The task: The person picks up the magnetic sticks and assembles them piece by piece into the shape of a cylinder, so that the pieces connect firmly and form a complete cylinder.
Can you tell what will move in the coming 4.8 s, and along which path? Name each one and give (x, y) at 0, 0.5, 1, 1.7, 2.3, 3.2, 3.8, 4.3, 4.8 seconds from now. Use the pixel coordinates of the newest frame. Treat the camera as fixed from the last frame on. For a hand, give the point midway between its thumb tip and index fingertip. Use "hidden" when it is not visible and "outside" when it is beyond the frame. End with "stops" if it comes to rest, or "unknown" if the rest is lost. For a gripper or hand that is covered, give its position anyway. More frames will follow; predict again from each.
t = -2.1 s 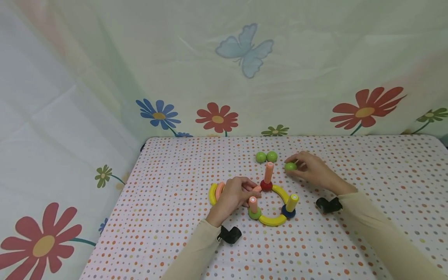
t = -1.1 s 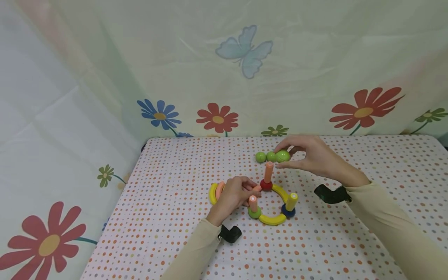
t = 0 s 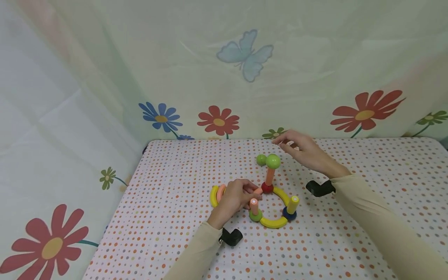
green magnetic ball: hidden hidden (292, 169) (299, 193) (298, 196) stops
green magnetic ball: (261, 159) (261, 159) (261, 159) (261, 159) (261, 159) (261, 159) (255, 161) (251, 163) (247, 184)
left hand: (269, 195) (270, 195) (270, 195) (269, 194) (269, 194) (268, 194) (277, 159) (265, 162) (262, 186)
right hand: (285, 146) (282, 164) (296, 173) (303, 203) (301, 206) (308, 209) (296, 216) stops

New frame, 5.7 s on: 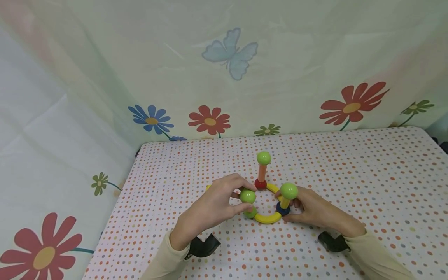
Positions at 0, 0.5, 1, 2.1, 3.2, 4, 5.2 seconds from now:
yellow curved magnetic stick: hidden hidden (222, 196) (233, 182) (245, 173) stops
left hand: (264, 202) (254, 194) (234, 192) (246, 181) (257, 168) (258, 169) (265, 205)
right hand: (288, 208) (288, 208) (293, 209) (271, 162) (265, 187) (257, 198) (269, 187)

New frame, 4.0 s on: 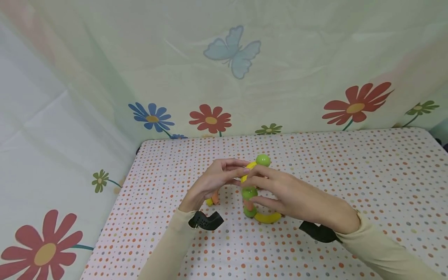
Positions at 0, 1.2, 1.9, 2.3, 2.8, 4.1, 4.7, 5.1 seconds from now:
green magnetic ball: (263, 160) (264, 161) (292, 174) (289, 190) stops
green magnetic ball: hidden (290, 191) (268, 203) (247, 190) stops
green magnetic ball: (249, 193) (250, 193) (253, 168) (263, 160) stops
yellow curved magnetic stick: (248, 170) (246, 173) (273, 163) (283, 167) stops
pink curved magnetic stick: (215, 198) (215, 198) (215, 198) (215, 198) hidden (231, 179) (243, 167) (244, 168)
magnetic ring base with three posts: (265, 208) (266, 201) (267, 198) (264, 197) stops
left hand: (258, 169) (265, 205) (265, 188) (272, 181) (258, 177) (246, 174) (261, 164) (257, 163)
right hand: (257, 198) (270, 186) (289, 197) (291, 209) (309, 172) (269, 166) (270, 164) (270, 161)

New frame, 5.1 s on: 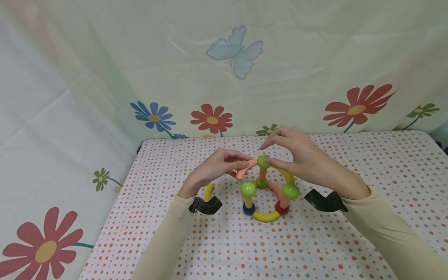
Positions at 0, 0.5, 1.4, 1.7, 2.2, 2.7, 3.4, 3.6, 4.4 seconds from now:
green magnetic ball: (290, 191) (290, 191) (290, 191) (290, 191) (294, 191) (281, 205) (247, 194) stops
green magnetic ball: (247, 189) (246, 189) (246, 188) (246, 188) (248, 188) (247, 172) (268, 161) stops
green magnetic ball: (263, 161) (267, 161) (267, 161) (267, 161) (267, 161) (284, 167) (289, 194) stops
yellow curved magnetic stick: (286, 173) (286, 173) (286, 173) (286, 173) (286, 171) (293, 188) (268, 206) stops
pink curved magnetic stick: (245, 168) (247, 168) (249, 168) (249, 168) (250, 167) (264, 162) (286, 172) stops
left hand: (259, 164) (259, 165) (257, 196) (265, 202) (264, 199) (262, 192) (274, 183) (261, 180) (218, 190)
right hand: (271, 161) (254, 196) (302, 165) (290, 180) unknown

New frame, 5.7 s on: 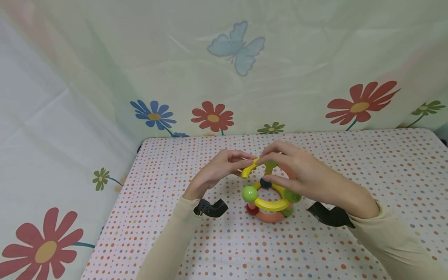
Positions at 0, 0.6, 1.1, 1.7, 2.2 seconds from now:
left hand: (263, 162) (264, 164) (258, 169) (267, 210) unknown
right hand: (271, 176) (259, 195) (280, 176) (299, 205) unknown

